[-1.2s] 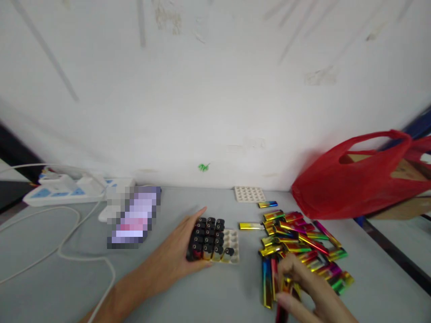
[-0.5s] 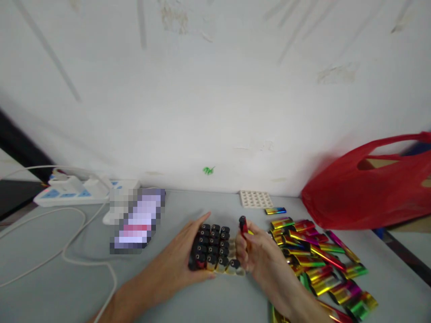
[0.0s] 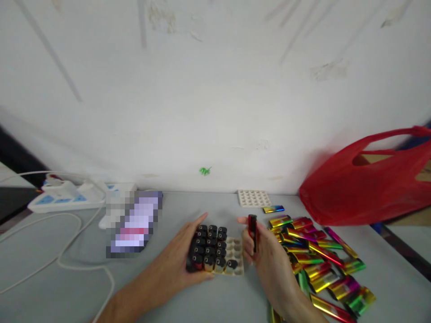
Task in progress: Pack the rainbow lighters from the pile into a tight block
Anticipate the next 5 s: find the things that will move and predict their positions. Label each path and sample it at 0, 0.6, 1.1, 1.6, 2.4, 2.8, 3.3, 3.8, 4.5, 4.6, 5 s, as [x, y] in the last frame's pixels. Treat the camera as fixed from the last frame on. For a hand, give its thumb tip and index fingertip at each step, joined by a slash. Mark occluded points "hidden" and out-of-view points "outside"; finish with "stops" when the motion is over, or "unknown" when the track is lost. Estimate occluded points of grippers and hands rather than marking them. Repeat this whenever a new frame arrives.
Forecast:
red and gold lighter: [253, 233] [266, 236] [261, 238] [258, 238] [256, 238] [255, 240] [247, 237] [231, 245] [231, 255] stops
right hand: [257, 218]/[242, 226] [261, 221]/[268, 252] [262, 218]/[265, 254] [254, 225]/[261, 254] [253, 222]/[259, 255] [252, 226]/[258, 255] [249, 223]/[241, 234] [233, 235]/[230, 234] [250, 235]/[243, 227] [253, 239]/[246, 227] [247, 238]/[242, 236]

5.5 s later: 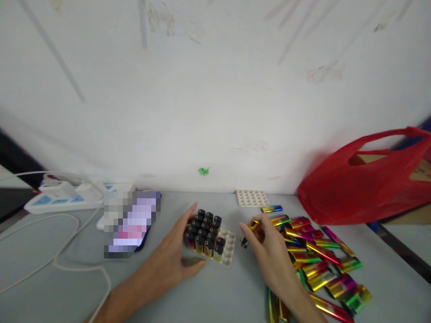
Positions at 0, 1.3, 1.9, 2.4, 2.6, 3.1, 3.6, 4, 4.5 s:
white slotted tray of lighters: [209, 239] [209, 249] stops
silver and gold lighter: [249, 232] [254, 237] [257, 234] [255, 235] [252, 236] [252, 237] [249, 237] [233, 255] [234, 258]
left hand: [200, 257]/[196, 206] [205, 270]/[200, 210] [205, 269]/[201, 211] [205, 268]/[201, 211] [205, 271]/[201, 211] [204, 271]/[201, 211] [206, 269]/[202, 211] stops
right hand: [242, 224]/[249, 232] [248, 219]/[247, 240] [257, 219]/[257, 250] [251, 222]/[255, 252] [251, 221]/[252, 252] [249, 224]/[253, 256] [250, 220]/[238, 237] [227, 237]/[223, 243] [231, 257]/[231, 256]

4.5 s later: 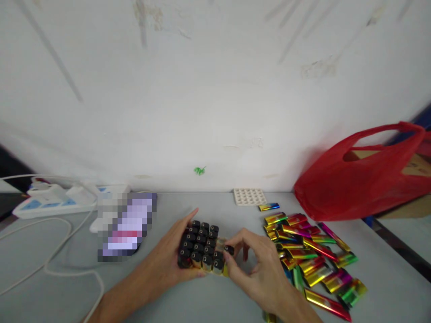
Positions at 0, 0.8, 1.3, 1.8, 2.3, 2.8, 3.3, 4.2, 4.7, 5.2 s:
white slotted tray of lighters: [205, 249] [205, 255] [213, 254] [213, 254] [213, 253] [217, 250] stops
silver and gold lighter: [228, 258] [208, 278] stops
green and gold lighter: [275, 218] [274, 218] [264, 221] [251, 215] [255, 234] [253, 228] [257, 232] [252, 233] stops
left hand: [204, 268]/[199, 212] [200, 279]/[200, 212] [192, 253]/[199, 215] [224, 317]/[184, 217] [213, 287]/[191, 217] [204, 289]/[193, 212] [205, 288]/[195, 213] stops
right hand: [228, 256]/[227, 256] [264, 221]/[274, 211] [258, 225]/[258, 219] [257, 211]/[249, 209] [244, 220]/[243, 211] [252, 213]/[251, 242] [255, 220]/[261, 250] [251, 218]/[258, 250] [251, 222]/[257, 250] [252, 217]/[254, 246]

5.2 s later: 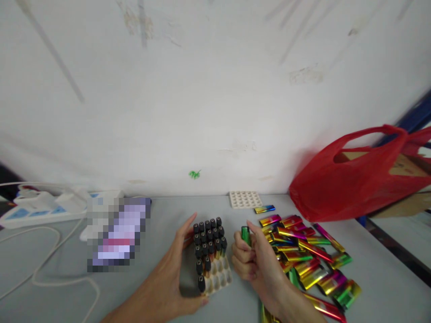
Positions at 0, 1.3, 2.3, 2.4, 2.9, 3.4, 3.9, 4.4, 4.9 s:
green and gold lighter: [246, 236] [216, 267] [214, 262] stops
blue and gold lighter: [265, 209] [265, 209] [262, 210] [261, 210] [237, 219] [233, 232] [235, 235] [241, 233] [245, 232]
right hand: [246, 221]/[249, 249] [212, 275]/[207, 263] [249, 226]/[258, 209] [249, 226]/[254, 210] [235, 236]/[231, 240] [250, 242]/[240, 239] [239, 239]/[231, 235] [239, 226]/[234, 242] [245, 217]/[242, 240]

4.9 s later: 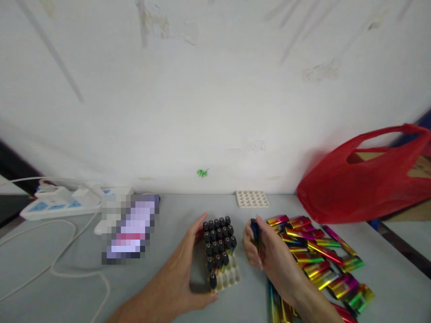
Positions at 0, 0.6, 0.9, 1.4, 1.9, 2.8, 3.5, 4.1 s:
blue and gold lighter: [255, 231] [258, 233] [260, 233] [256, 235] [256, 236] [253, 233] [225, 279] [218, 274]
left hand: [210, 295]/[204, 218] [209, 292]/[204, 218] [209, 293]/[205, 218] [208, 293]/[205, 219] [210, 294]/[204, 219] [209, 293]/[204, 219] [214, 283]/[203, 214] [217, 284]/[202, 214]
right hand: [254, 216]/[251, 239] [255, 217]/[259, 249] [257, 222]/[263, 249] [254, 220]/[257, 250] [254, 222]/[258, 253] [258, 216]/[243, 229] [219, 286]/[221, 269] [216, 286]/[213, 276]

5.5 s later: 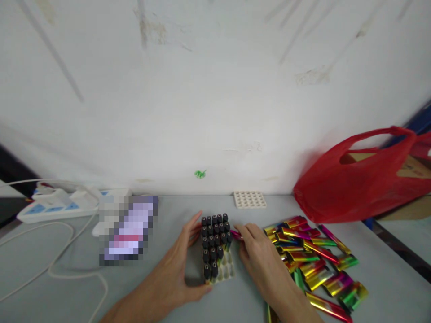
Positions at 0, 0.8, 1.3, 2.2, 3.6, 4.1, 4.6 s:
magenta and gold lighter: [237, 235] [248, 235] [255, 234] [250, 238] [245, 241] [238, 249] [219, 267]
right hand: [249, 244]/[232, 233] [244, 223]/[239, 242] [252, 219]/[257, 250] [247, 222]/[247, 252] [247, 221]/[239, 241] [235, 234]/[229, 241] [215, 271]/[214, 260]

